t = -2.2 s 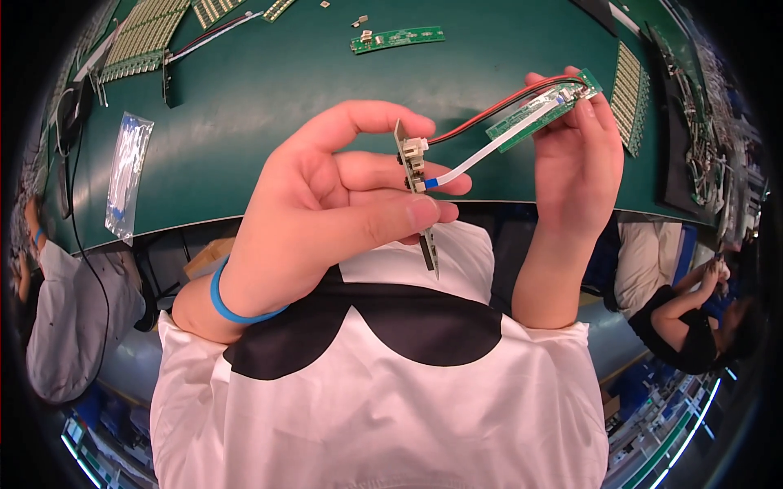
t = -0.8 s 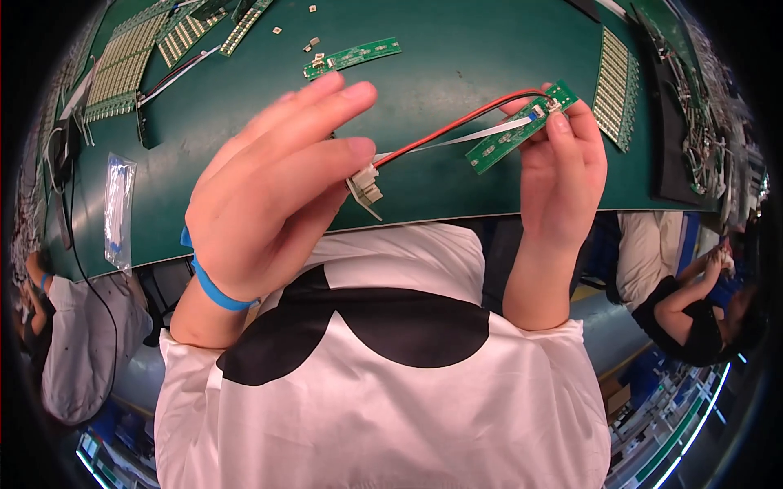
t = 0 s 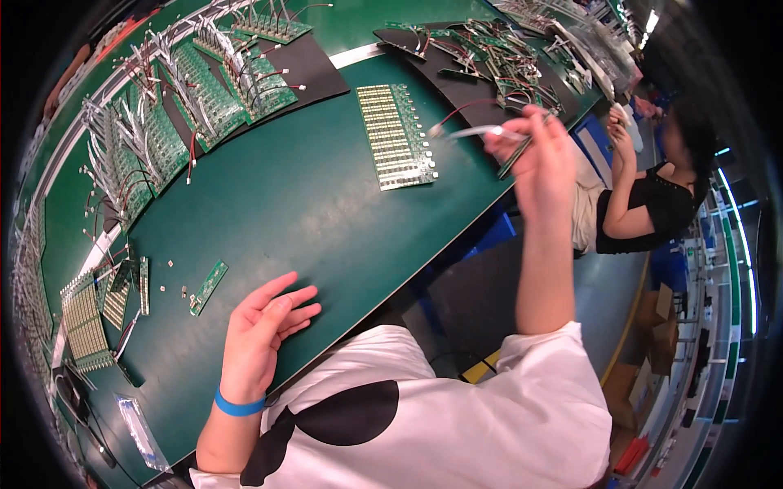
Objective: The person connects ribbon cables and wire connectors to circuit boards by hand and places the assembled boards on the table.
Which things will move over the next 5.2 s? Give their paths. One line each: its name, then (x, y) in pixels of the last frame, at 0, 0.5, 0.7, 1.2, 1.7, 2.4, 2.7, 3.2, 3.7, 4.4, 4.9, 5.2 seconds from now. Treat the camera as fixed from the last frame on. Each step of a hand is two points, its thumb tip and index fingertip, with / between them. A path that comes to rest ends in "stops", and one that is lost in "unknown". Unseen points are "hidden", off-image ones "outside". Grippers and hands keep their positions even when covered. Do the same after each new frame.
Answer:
pair of green circuit boards joined by cables: (504, 144) (506, 102) hidden hidden hidden hidden hidden hidden hidden hidden hidden hidden
green circuit board with ribbon cable and red-black wire: (126, 370) (126, 370) (126, 370) (126, 370) (126, 370) (128, 333) (119, 358) (165, 389) (190, 355) (195, 358) (199, 365) (207, 371)
narrow green LED board with USB port: (144, 285) (144, 285) (144, 285) (144, 285) (153, 287) (167, 288) stops
left hand: (283, 296)/(292, 274) (258, 360)/(301, 326) outside outside (230, 391)/(222, 355) (143, 349)/(136, 344) (131, 357)/(112, 351) (163, 380)/(159, 344) (180, 334)/(183, 321) (180, 332)/(191, 316) (198, 343)/(207, 334) (202, 336)/(214, 328)
right hand: (538, 117)/(525, 109) (532, 110)/(523, 111) (525, 109)/(527, 117) (455, 91)/(503, 77) (152, 298)/(135, 290) (165, 318)/(147, 309) (181, 327)/(165, 317) (181, 369)/(144, 306) (194, 333)/(201, 332) (220, 349)/(201, 329) (174, 213)/(161, 281) (188, 287)/(185, 312)

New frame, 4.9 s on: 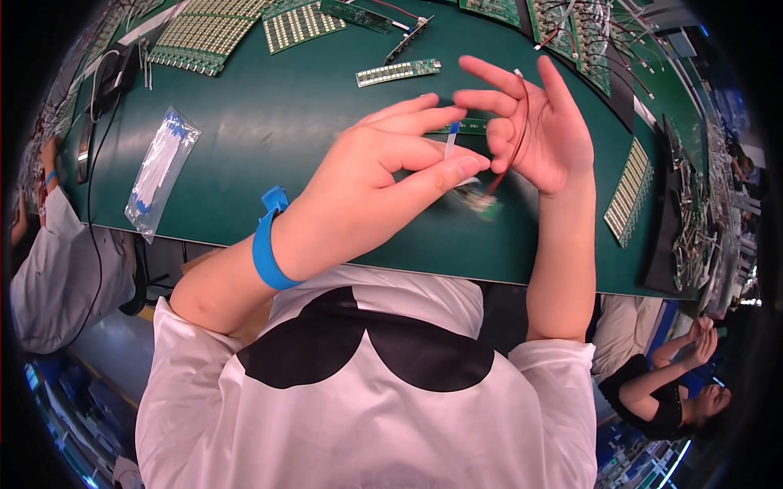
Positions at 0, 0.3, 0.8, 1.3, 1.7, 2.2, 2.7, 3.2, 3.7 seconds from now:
green circuit board with ribbon cable and red-black wire: (477, 200) (430, 203) (406, 211) (499, 149) (461, 122) (531, 144) (519, 150) (528, 150) (517, 197)
narrow green LED board with USB port: (398, 72) (398, 72) (398, 72) (417, 67) (436, 104) (432, 104) (418, 98) (443, 79) (500, 102)
left hand: (464, 171)/(466, 172) (446, 163)/(452, 169) (458, 189)/(457, 172) (405, 80)/(403, 60) (429, 98)/(433, 92) (428, 80)/(420, 112) (401, 71)/(395, 103) (373, 79)/(333, 88) (383, 37)/outside
right hand: (548, 62)/(471, 74) (518, 123)/(482, 132) (488, 158)/(473, 154) (540, 93)/(527, 111) (436, 139)/(447, 137) (434, 135)/(456, 147) (437, 140)/(438, 146) (444, 117)/(449, 137) (491, 137)/(496, 180)

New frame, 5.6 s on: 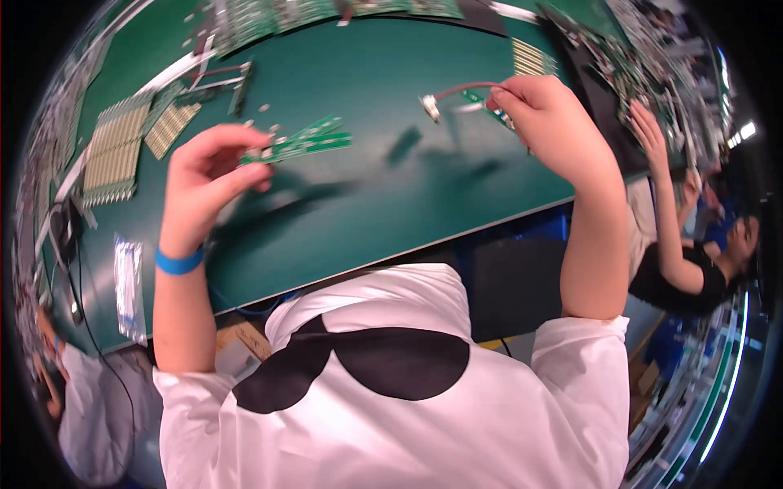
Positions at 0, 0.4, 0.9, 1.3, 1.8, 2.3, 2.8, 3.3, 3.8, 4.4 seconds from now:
green circuit board with ribbon cable and red-black wire: hidden hidden (333, 181) (376, 170) (352, 160) (329, 151) (313, 156) hidden hidden hidden
narrow green LED board with USB port: (297, 149) (299, 154) (294, 161) (312, 179) (301, 153) (261, 122) (279, 136) (289, 146) (295, 148) (297, 150)
pair of green circuit boards joined by cables: (465, 100) (378, 73) (335, 89) stops
left hand: (254, 174)/(257, 144) (274, 185)/(267, 125) (276, 184)/(269, 138) (289, 210)/(289, 194) (282, 190)/(282, 165) (262, 160)/(257, 131) (269, 165)/(268, 135) (277, 167)/(282, 131) (282, 169)/(287, 141) (284, 169)/(291, 143)
right hand: (500, 100)/(501, 109) (399, 65)/(404, 53) (305, 128)/(343, 169) (306, 160)/(357, 182) (333, 150)/(340, 139) (325, 116)/(316, 99) (310, 126)/(300, 115) (312, 141)/(310, 142) (314, 141)/(315, 145) (307, 144)/(314, 149)

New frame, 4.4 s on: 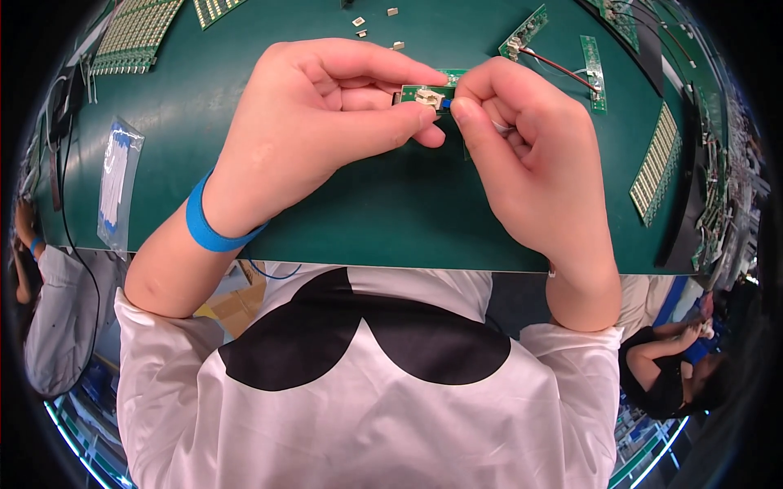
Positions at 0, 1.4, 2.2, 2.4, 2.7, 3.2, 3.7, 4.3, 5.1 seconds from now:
green circuit board with ribbon cable and red-black wire: hidden hidden (461, 153) (456, 162) (447, 163) (454, 181) (469, 104) (409, 93) (438, 145)
narrow green LED board with USB port: (443, 99) (447, 96) (434, 91) (430, 86) (424, 89) (442, 86) (413, 48) (339, 10) (373, 46)
narrow green circuit board without cables: (452, 79) (452, 79) (452, 79) (452, 79) (452, 79) (452, 79) (452, 79) (452, 79) (471, 159)
left hand: (411, 116)/(435, 82) (414, 103)/(445, 73) (418, 102)/(438, 72) (415, 95)/(433, 72) (410, 93)/(421, 79) (412, 99)/(445, 49) (350, 30)/outside unknown
right hand: (462, 101)/(469, 115) (458, 96)/(470, 90) (439, 100)/(453, 118) (436, 96)/(448, 117) (432, 101)/(439, 112) (476, 93)/(455, 109) (557, 52)/(518, 32) (490, 144)/(479, 55) (458, 120)/(456, 84)

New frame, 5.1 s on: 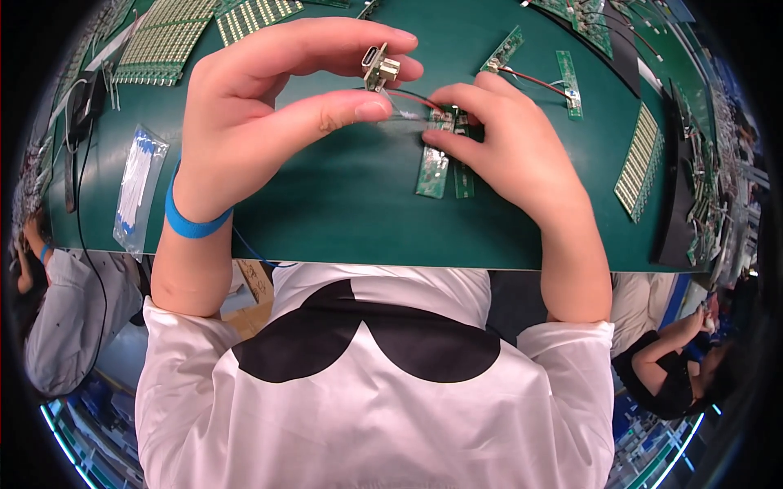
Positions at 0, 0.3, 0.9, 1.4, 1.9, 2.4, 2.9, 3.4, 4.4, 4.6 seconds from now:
green circuit board with ribbon cable and red-black wire: (434, 156) (427, 163) (480, 124) (464, 113) (506, 106) (432, 145) (394, 143) (454, 164) (399, 144) (425, 91)
narrow green LED board with USB port: (380, 71) (375, 80) (348, 55) (310, 27) (363, 44) (384, 74) (365, 59) (349, 86) (340, 85) (329, 83)
left hand: (357, 111)/(395, 39) (345, 92)/(376, 25) (291, 73)/outside (223, 44)/outside (305, 74)/outside (357, 86)/(390, 11) (338, 35)/outside (317, 65)/(352, 20) (316, 77)/(351, 45) (285, 96)/(315, 56)
right hand: (450, 133)/(448, 102) (417, 128)/(416, 111) (500, 67)/(490, 48) (529, 57)/(464, 27) (580, 76)/(572, 31) (474, 89)/(480, 33) (402, 190)/(417, 105) (479, 151)/(455, 150) (388, 163)/(398, 150) (374, 175)/(389, 153)

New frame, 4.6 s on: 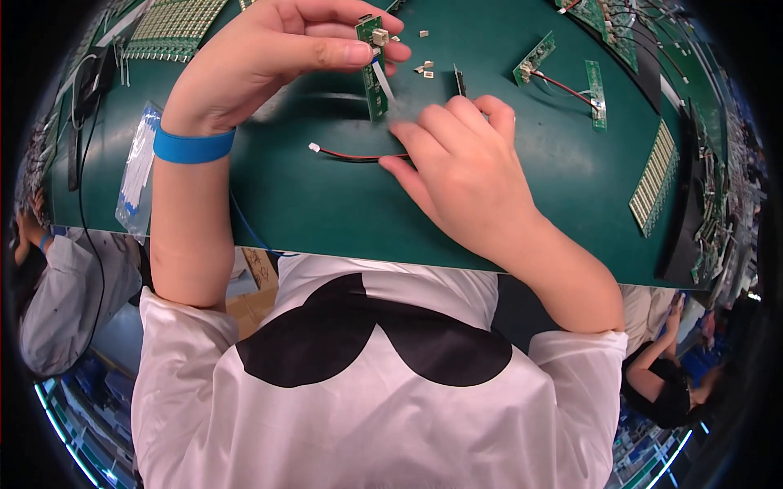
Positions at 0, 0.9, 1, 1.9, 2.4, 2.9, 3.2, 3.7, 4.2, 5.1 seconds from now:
green circuit board with ribbon cable and red-black wire: (460, 88) (469, 87) (462, 77) (445, 121) hidden hidden hidden hidden (537, 117) (687, 248)
narrow green LED board with USB port: (373, 68) (391, 64) (394, 62) (435, 85) (445, 114) (444, 116) (440, 117) (443, 117) (425, 125) (705, 269)
left hand: (321, 77)/(363, 37) (378, 58)/(410, 28) (384, 56)/(413, 25) (411, 123)/(456, 52) (423, 152)/(466, 82) (423, 167)/(460, 96) (408, 174)/(458, 102) (415, 153)/(463, 93) (409, 147)/(437, 106) (441, 67)/(455, 67)
right hand: (400, 169)/(417, 148) (428, 158)/(420, 127) (462, 117)/(470, 79) (537, 106)/(498, 95) (471, 122)/(474, 106) (469, 130)/(467, 116) (465, 129)/(464, 120) (471, 129)/(473, 115) (455, 154)/(457, 148) (703, 266)/(704, 251)

